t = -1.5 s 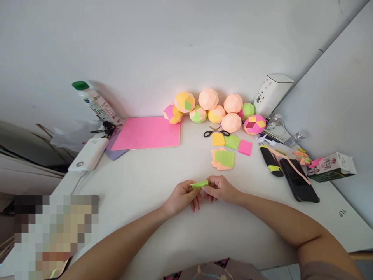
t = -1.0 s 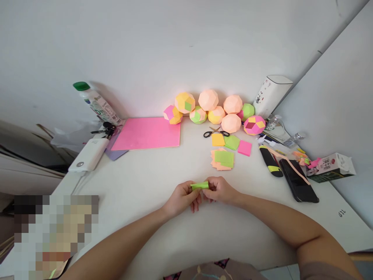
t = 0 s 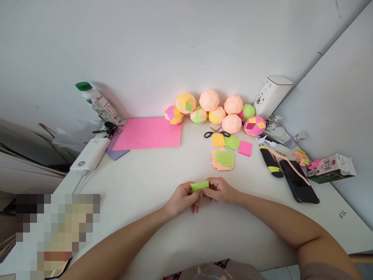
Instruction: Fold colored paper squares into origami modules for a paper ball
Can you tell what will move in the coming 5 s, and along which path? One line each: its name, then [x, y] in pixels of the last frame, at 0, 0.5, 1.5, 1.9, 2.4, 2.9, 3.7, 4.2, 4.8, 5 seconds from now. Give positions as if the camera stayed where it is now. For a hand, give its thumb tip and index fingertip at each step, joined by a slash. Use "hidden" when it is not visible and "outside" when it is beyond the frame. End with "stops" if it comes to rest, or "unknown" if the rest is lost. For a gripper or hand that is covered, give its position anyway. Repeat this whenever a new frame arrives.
green paper square: [200, 186] [205, 182] [202, 182] [206, 191] [203, 192] [203, 194] stops
left hand: [202, 194]/[199, 194] [201, 189]/[196, 190] [197, 181]/[195, 180] [202, 190]/[202, 195] [200, 190]/[199, 185] [199, 194]/[207, 183] [203, 192]/[208, 188] [203, 192]/[209, 190] [204, 193]/[209, 192] [205, 193]/[208, 194]
right hand: [203, 191]/[205, 192] [206, 187]/[208, 188] [207, 188]/[204, 181] [205, 188]/[209, 191] [205, 192]/[211, 196] [205, 194]/[214, 197] [205, 191]/[207, 185] [205, 191]/[205, 190] stops

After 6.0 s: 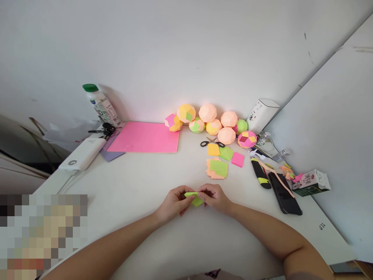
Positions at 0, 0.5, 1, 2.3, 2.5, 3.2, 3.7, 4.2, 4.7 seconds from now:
left hand: [197, 196]/[194, 197] [196, 194]/[192, 195] [196, 192]/[191, 195] [188, 189]/[185, 193] [192, 191]/[189, 194] [192, 194]/[187, 196] [194, 194]/[188, 196] [192, 191]/[189, 189] [191, 190]/[189, 184]

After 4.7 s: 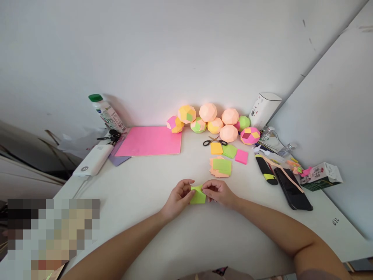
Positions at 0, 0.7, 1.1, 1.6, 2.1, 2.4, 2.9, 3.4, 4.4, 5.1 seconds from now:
left hand: [195, 190]/[193, 184] [197, 197]/[201, 185] [196, 197]/[200, 184] [197, 196]/[201, 190] [198, 196]/[203, 196] [198, 196]/[202, 198] [198, 197]/[201, 201] stops

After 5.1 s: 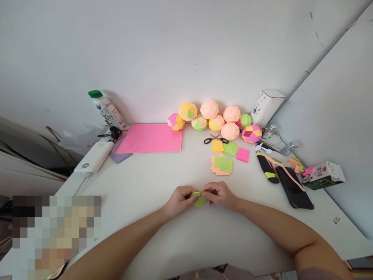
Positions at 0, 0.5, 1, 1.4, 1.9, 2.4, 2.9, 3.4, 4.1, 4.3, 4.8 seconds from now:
green paper square: [199, 199] [200, 199] [200, 199] [199, 199] [200, 202] [198, 202] [201, 201] [200, 202] [197, 200] [196, 201] [199, 191]
left hand: [200, 194]/[201, 199] [200, 193]/[198, 199] [198, 192]/[196, 196] [197, 191]/[195, 192] [200, 195]/[196, 196] [200, 196]/[196, 198] [200, 196]/[197, 199] [198, 198]/[194, 199] [200, 194]/[196, 196] [200, 195]/[195, 197] [196, 185]/[193, 190]
right hand: [203, 194]/[201, 194] [203, 193]/[201, 195] [203, 193]/[202, 195] [203, 192]/[202, 194] [202, 194]/[201, 196] [202, 195]/[203, 197] [204, 196]/[204, 197] [208, 196]/[210, 196] [203, 193]/[206, 194] stops

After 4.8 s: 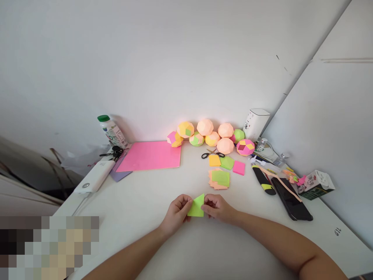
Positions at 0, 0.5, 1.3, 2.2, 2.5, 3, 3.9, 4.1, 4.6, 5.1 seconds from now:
left hand: [194, 199]/[191, 205] [192, 198]/[192, 204] [199, 210]/[193, 214] [196, 204]/[193, 213] [196, 206]/[199, 208] [192, 210]/[199, 208] [194, 202]/[196, 211] [189, 198]/[193, 213] [194, 200]/[197, 210] [197, 205]/[198, 212]
right hand: [201, 208]/[206, 208] [204, 203]/[209, 206] [204, 200]/[206, 202] [205, 205]/[208, 206] [205, 210]/[203, 213] [203, 210]/[200, 213] [203, 215]/[196, 202] [203, 214]/[196, 201] [202, 218]/[197, 208] [202, 208]/[202, 210]

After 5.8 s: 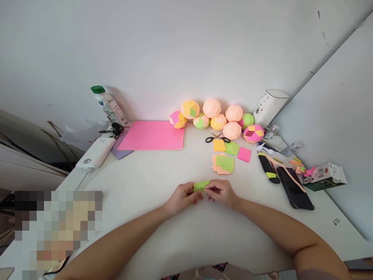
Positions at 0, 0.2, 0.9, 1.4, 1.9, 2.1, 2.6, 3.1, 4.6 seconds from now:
right hand: [206, 191]/[206, 193] [205, 190]/[207, 183] [203, 187]/[206, 190] [203, 187]/[204, 189] [202, 188]/[203, 191] [202, 188]/[203, 191] [203, 186]/[204, 192] [203, 186]/[205, 192] [203, 191]/[202, 191]

